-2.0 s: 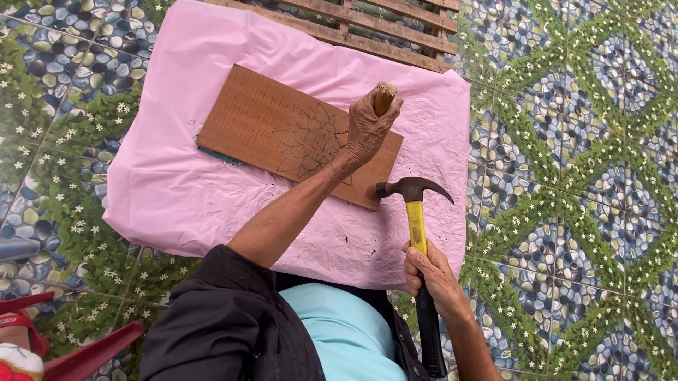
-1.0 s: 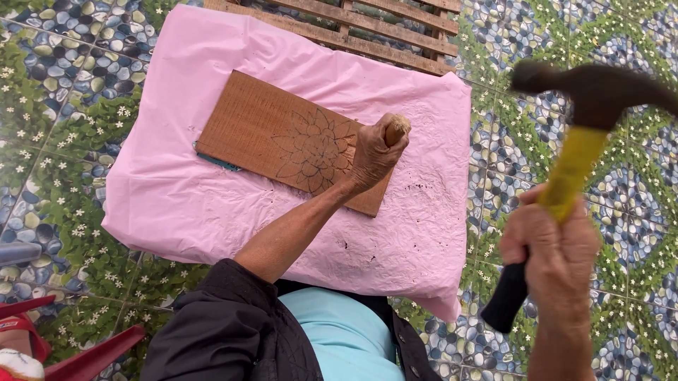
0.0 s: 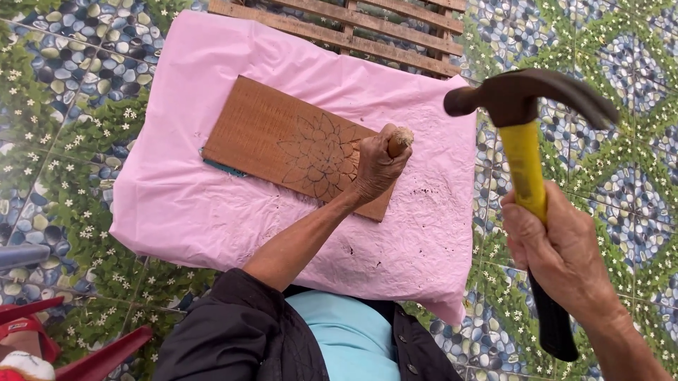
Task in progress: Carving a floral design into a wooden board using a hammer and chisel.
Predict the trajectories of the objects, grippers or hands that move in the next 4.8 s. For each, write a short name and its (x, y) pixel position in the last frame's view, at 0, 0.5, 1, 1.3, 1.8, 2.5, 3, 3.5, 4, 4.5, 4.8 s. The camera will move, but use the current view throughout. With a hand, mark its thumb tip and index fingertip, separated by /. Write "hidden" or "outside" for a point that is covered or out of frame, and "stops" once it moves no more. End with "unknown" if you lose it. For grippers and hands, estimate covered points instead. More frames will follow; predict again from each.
claw hammer with yellow and black handle: (530, 190) (547, 189) (498, 197) (484, 225) (634, 202) (477, 237) (412, 279) (396, 286) (402, 277) (390, 273) (387, 289)
wooden-handled chisel: (388, 151) (386, 151) (385, 150) (388, 150) (392, 152) (390, 149) (282, 198) (240, 264) (244, 259) (231, 302) (252, 264)
left hand: (410, 143)/(401, 141) (408, 143)/(398, 144) (407, 140)/(398, 138) (411, 142)/(399, 144) (415, 148)/(404, 144) (414, 141)/(403, 141) (310, 192)/(307, 191) (265, 256)/(281, 235) (271, 259)/(284, 231) (255, 297)/(270, 279) (289, 256)/(284, 249)
right hand: (512, 213)/(504, 213) (532, 219)/(514, 218) (488, 216)/(481, 225) (478, 239)/(464, 241) (558, 226)/(557, 225) (465, 246)/(457, 247) (408, 285)/(420, 273) (395, 286)/(402, 270) (396, 278)/(405, 261) (386, 287)/(375, 284) (381, 299)/(372, 299)

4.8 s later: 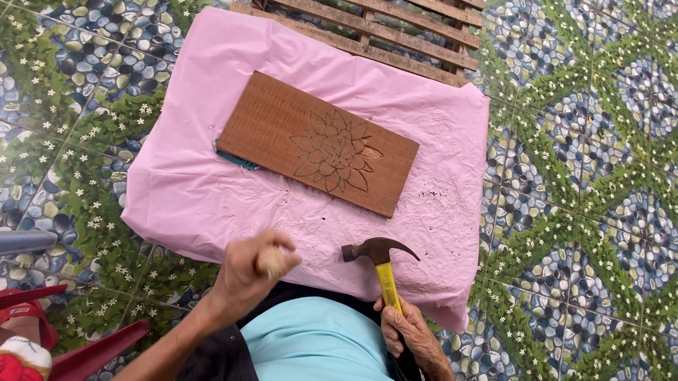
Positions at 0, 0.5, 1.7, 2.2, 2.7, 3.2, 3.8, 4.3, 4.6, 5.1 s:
claw hammer with yellow and black handle: (391, 298) (397, 299) (397, 300) (396, 298) (442, 288) (490, 221) (502, 220) (605, 211) (489, 224) (496, 246)
wooden-handled chisel: (260, 265) (371, 137) (398, 146) (398, 146) (398, 154) (397, 160) (399, 163) (401, 164) (396, 164) (410, 166)
left hand: (297, 259)/(292, 251) (394, 126)/(391, 128) (434, 143)/(403, 146) (432, 144)/(403, 149) (433, 148)/(420, 154) (427, 154)/(421, 156) (429, 155)/(423, 156) (430, 158)/(424, 155) (426, 155)/(421, 155) (445, 158)/(432, 161)
right hand: (385, 308)/(375, 308) (393, 313)/(382, 313) (392, 313)/(382, 314) (392, 313)/(382, 314) (432, 300)/(423, 298) (478, 233)/(476, 231) (492, 239)/(493, 241) (571, 235)/(557, 234) (496, 232)/(494, 237) (491, 254)/(475, 255)

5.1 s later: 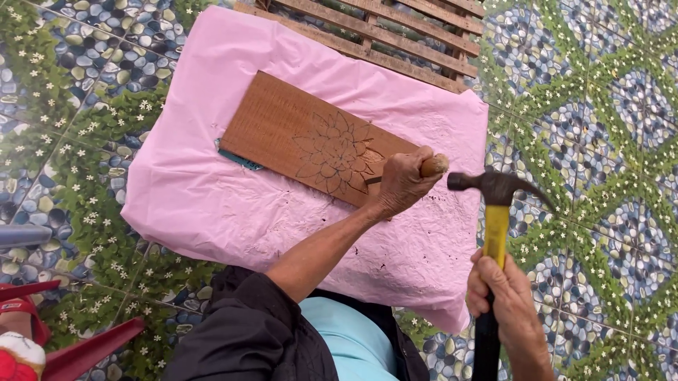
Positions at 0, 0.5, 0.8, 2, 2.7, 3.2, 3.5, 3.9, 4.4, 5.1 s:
claw hammer with yellow and black handle: (494, 252) (465, 281) (445, 272) (430, 266) (430, 266) (431, 266) (431, 266) (432, 266) (451, 261) (551, 229)
wooden-handled chisel: (411, 171) (420, 168) (381, 145) (373, 150) (376, 150) (357, 133) (359, 134) (377, 138) (402, 160) (406, 170)
left hand: (446, 164)/(433, 166) (452, 162)/(439, 157) (410, 129)/(406, 136) (403, 138)/(378, 153) (401, 139)/(384, 152) (374, 107)/(368, 117) (378, 107)/(370, 121) (403, 120)/(396, 126) (434, 149)/(423, 151) (436, 162)/(426, 158)
right hand: (488, 260)/(473, 261) (456, 284)/(448, 283) (434, 276)/(431, 273) (422, 268)/(416, 265) (422, 268)/(416, 265) (423, 268)/(417, 265) (423, 268)/(417, 265) (423, 269)/(417, 265) (445, 261)/(435, 261) (534, 244)/(524, 243)

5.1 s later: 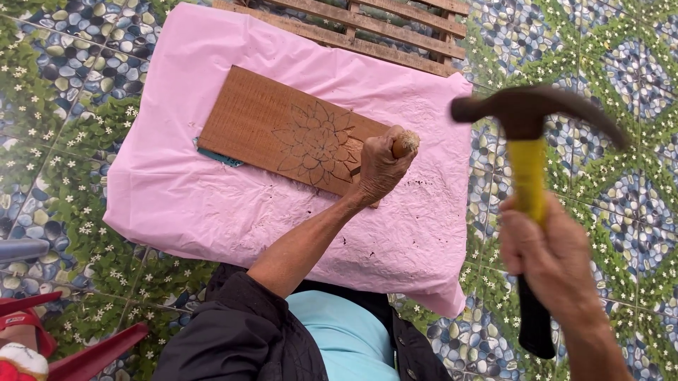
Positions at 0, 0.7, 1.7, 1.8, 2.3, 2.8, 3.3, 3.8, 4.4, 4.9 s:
claw hammer with yellow and black handle: (530, 201) (503, 207) (501, 209) (483, 214) (481, 212) (481, 236) (481, 268) (452, 258) (443, 229) (441, 224)
wooden-handled chisel: (388, 155) (383, 153) (383, 152) (382, 151) (381, 153) (396, 157) (404, 154) (303, 161) (248, 192) (185, 163)
left hand: (417, 145)/(407, 140) (414, 143)/(403, 140) (412, 141)/(401, 136) (412, 140)/(400, 140) (411, 141)/(400, 145) (430, 146)/(411, 150) (435, 137)/(423, 142) (331, 156)/(331, 152) (278, 179)/(272, 169) (215, 148)/(201, 139)
right hand: (513, 217)/(504, 217) (491, 218)/(482, 221) (486, 220)/(477, 226) (474, 222)/(467, 227) (486, 216)/(480, 228) (475, 243)/(462, 238) (475, 269)/(463, 266) (442, 262)/(439, 252) (435, 233)/(450, 221) (432, 227)/(448, 214)

